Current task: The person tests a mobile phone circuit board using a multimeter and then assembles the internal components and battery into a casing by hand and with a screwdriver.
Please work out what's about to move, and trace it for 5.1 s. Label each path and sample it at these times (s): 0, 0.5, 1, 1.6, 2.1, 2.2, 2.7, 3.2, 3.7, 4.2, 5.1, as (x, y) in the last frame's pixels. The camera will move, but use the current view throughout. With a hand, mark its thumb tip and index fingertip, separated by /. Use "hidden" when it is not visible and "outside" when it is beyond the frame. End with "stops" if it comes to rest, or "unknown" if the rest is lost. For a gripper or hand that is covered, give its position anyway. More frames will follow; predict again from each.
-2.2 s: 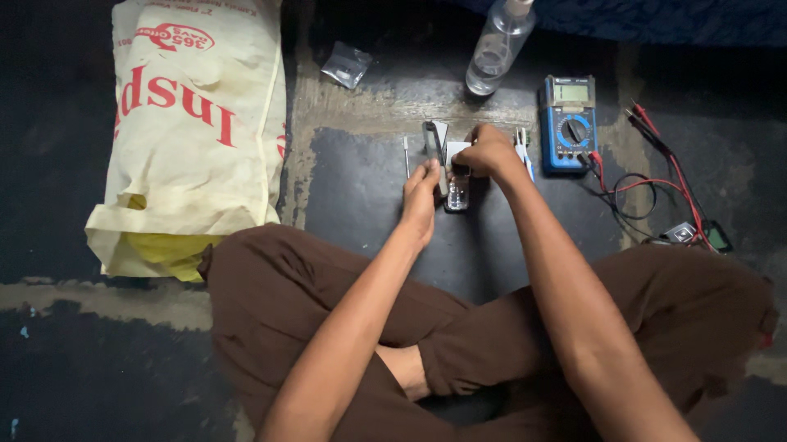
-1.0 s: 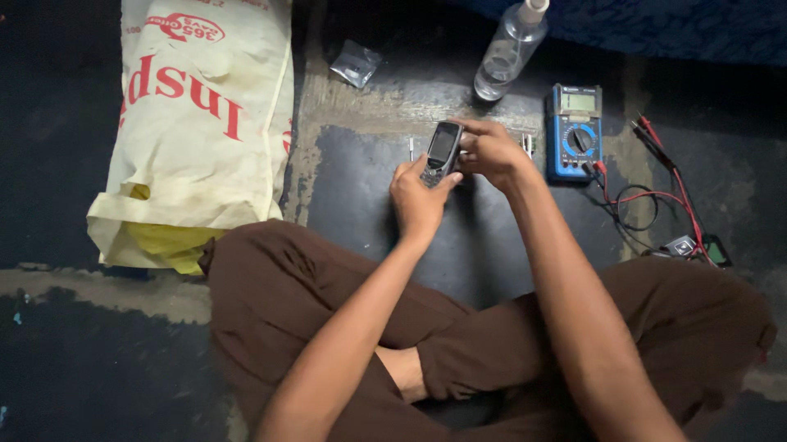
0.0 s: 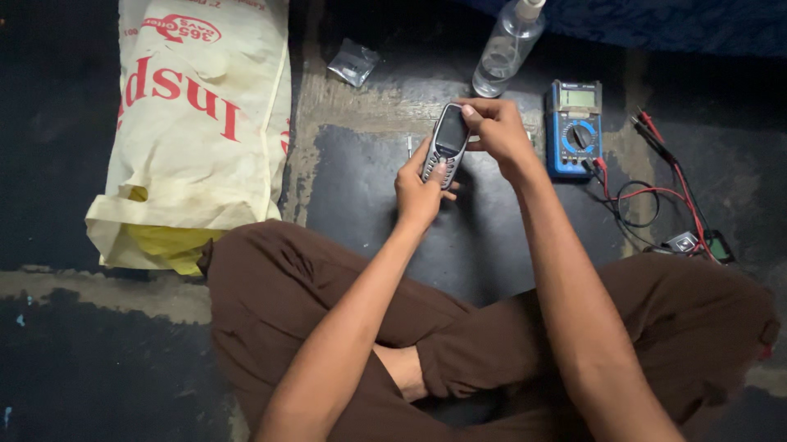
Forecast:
grey keypad mobile phone: (445, 146) (450, 145) (454, 145) (455, 144) (443, 151) (444, 150) (443, 155) (429, 167) (422, 159) (433, 148) (428, 138)
left hand: (444, 163)/(433, 133) (447, 165)/(437, 139) (454, 171)/(447, 141) (454, 170)/(451, 147) (451, 164)/(443, 143) (451, 162)/(445, 141) (434, 144)/(438, 148) (422, 140)/(419, 131) (410, 135)/(406, 126) (425, 135)/(420, 120) (422, 130)/(419, 111)
right hand: (463, 107)/(452, 103) (470, 108)/(460, 107) (468, 108)/(462, 100) (463, 104)/(452, 97) (450, 113)/(441, 105) (449, 114)/(441, 106) (451, 118)/(440, 111) (434, 136)/(428, 124) (423, 135)/(424, 116) (431, 135)/(433, 116) (436, 128)/(438, 112)

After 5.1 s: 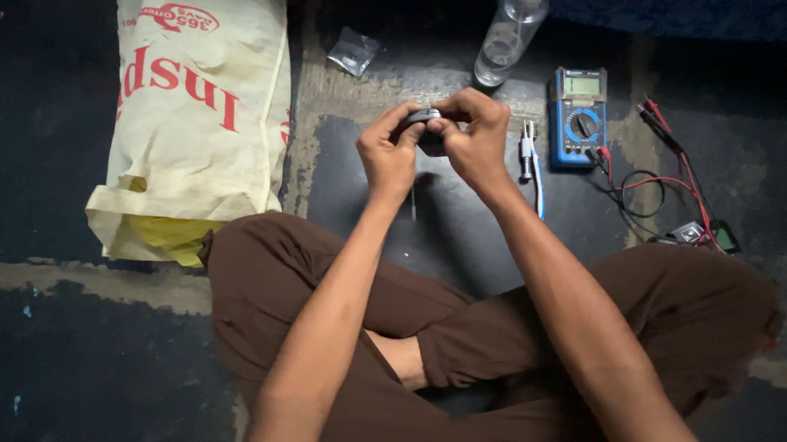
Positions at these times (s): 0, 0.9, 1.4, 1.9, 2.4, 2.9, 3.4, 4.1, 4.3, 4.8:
grey keypad mobile phone: (428, 129) (425, 110) (428, 112) (429, 113) (428, 115) (430, 111) (421, 104) (412, 108) (435, 154) (384, 109)
left hand: (422, 121)/(418, 102) (424, 109)/(416, 90) (425, 107)/(420, 97) (395, 99)/(398, 101) (393, 101)/(397, 106) (393, 99)/(406, 100) (379, 91)/(393, 93) (411, 111)/(392, 100) (447, 157)/(445, 132) (393, 102)/(387, 86)
right hand: (436, 119)/(438, 102) (436, 115)/(435, 94) (443, 108)/(441, 95) (459, 92)/(451, 91) (463, 86)/(453, 101) (473, 78)/(460, 95) (466, 81)/(452, 82) (455, 108)/(452, 84) (463, 123)/(454, 102) (451, 146)/(464, 135)

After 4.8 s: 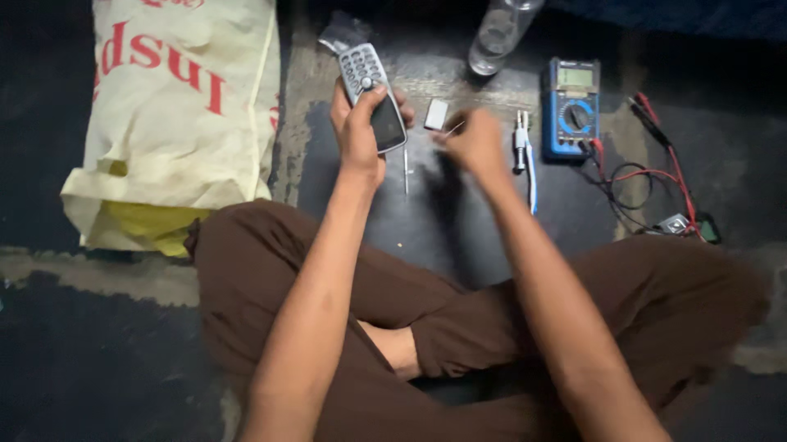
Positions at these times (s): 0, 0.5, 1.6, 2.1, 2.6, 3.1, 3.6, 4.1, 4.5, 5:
grey keypad mobile phone: (373, 98) (382, 97) (402, 98) (408, 101) (409, 92) (409, 95) (414, 91) (402, 102) (397, 104) (423, 119)
thin metal pry tool: (406, 166) hidden (487, 19) (492, 28) (503, 29) (506, 43) (528, 18) (468, 94) (469, 111) (466, 153)
left hand: (382, 90)/(375, 74) (391, 88)/(383, 69) (416, 92)/(414, 67) (420, 97)/(420, 78) (428, 101)/(412, 88) (426, 101)/(420, 84) (428, 101)/(417, 81) (388, 79)/(413, 86) (390, 86)/(407, 80) (425, 105)/(422, 102)
right hand: (440, 137)/(453, 126) (394, 158)/(396, 147) (445, 44)/(466, 33) (438, 50)/(459, 37) (454, 43)/(478, 38) (448, 51)/(468, 46) (476, 36)/(502, 23) (478, 120)/(476, 89) (472, 133)/(479, 119) (430, 75)/(426, 68)

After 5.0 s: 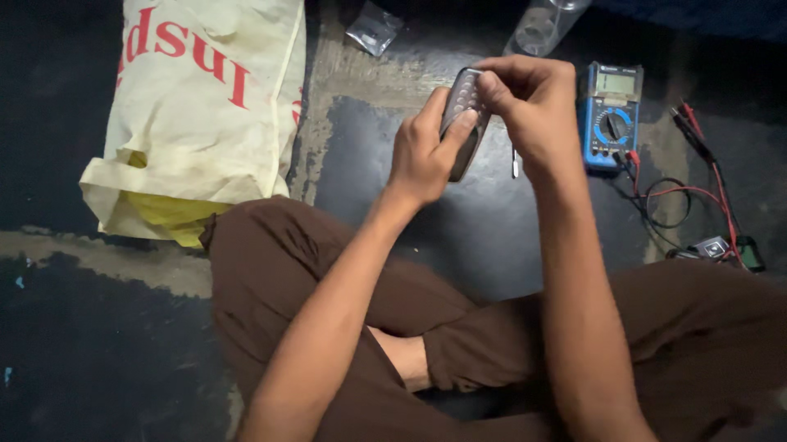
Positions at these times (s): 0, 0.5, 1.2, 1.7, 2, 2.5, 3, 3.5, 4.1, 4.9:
grey keypad mobile phone: (465, 123) (462, 124) (474, 99) (465, 97) (458, 96) (454, 102) (450, 93) (451, 106) (456, 92) (450, 109)
left hand: (470, 109)/(465, 104) (470, 104)/(461, 109) (481, 112)/(459, 98) (455, 100)/(449, 82) (448, 102)/(444, 82) (453, 106)/(451, 87) (448, 97)/(440, 78) (455, 112)/(447, 95) (456, 102)/(452, 94) (449, 120)/(456, 94)
right hand: (478, 76)/(474, 69) (481, 83)/(473, 77) (514, 60)/(499, 62) (477, 99)/(482, 77) (482, 92)/(479, 72) (467, 105)/(467, 83) (467, 99)/(473, 77) (467, 103)/(468, 92) (458, 91)/(462, 70) (460, 103)/(462, 91)

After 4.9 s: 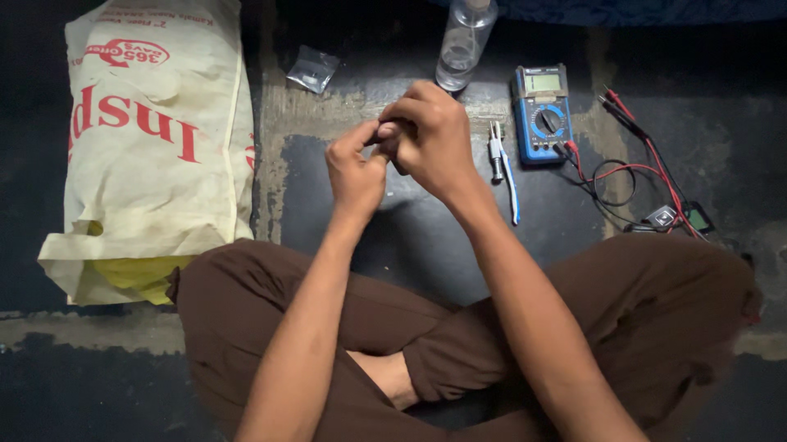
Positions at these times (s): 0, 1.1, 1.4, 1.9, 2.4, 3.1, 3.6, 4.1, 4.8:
grey keypad mobile phone: (384, 133) (389, 127) (396, 125) (392, 137) (391, 131) (387, 120) (391, 122) (399, 125) (398, 115)
left hand: (387, 142)/(387, 118) (393, 135)/(384, 116) (382, 132)/(374, 118) (390, 137)/(384, 123) (376, 124)/(375, 120) (400, 133)/(395, 124) (407, 143)/(400, 142) (404, 162)/(396, 157) (379, 126)/(378, 126)
right hand: (389, 126)/(388, 115) (405, 107)/(404, 98) (410, 104)/(413, 94) (410, 128)/(404, 115) (389, 137)/(393, 112) (391, 112)/(391, 102) (394, 111)/(392, 100) (404, 106)/(406, 74) (432, 85)/(425, 84)

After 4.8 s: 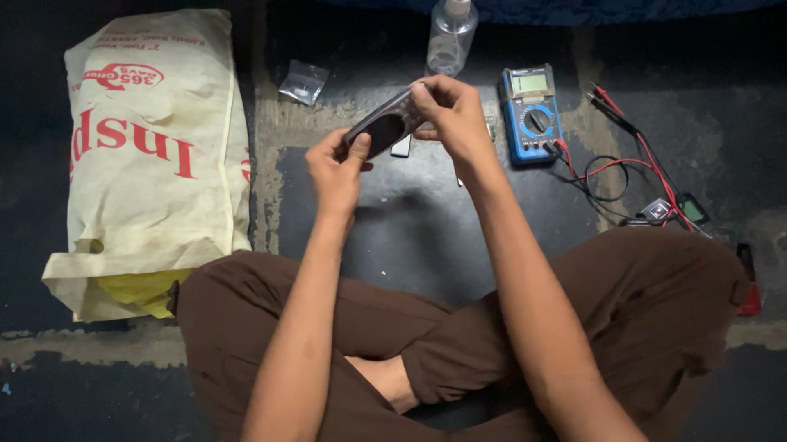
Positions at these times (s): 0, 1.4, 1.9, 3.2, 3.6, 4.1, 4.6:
grey keypad mobile phone: (387, 123) (377, 137) (372, 152) (447, 106) (459, 132) (612, 113) (689, 201)
left hand: (369, 134)/(369, 134) (377, 137)/(375, 138) (352, 129)/(382, 132) (380, 156)/(375, 168) (421, 193)/(381, 110) (421, 205)/(399, 141) (417, 199)/(390, 159)
right hand: (419, 92)/(413, 92) (385, 121)/(384, 129) (371, 119)/(370, 133) (419, 107)/(442, 101) (435, 108)/(448, 106) (598, 146)/(612, 102) (669, 210)/(691, 184)

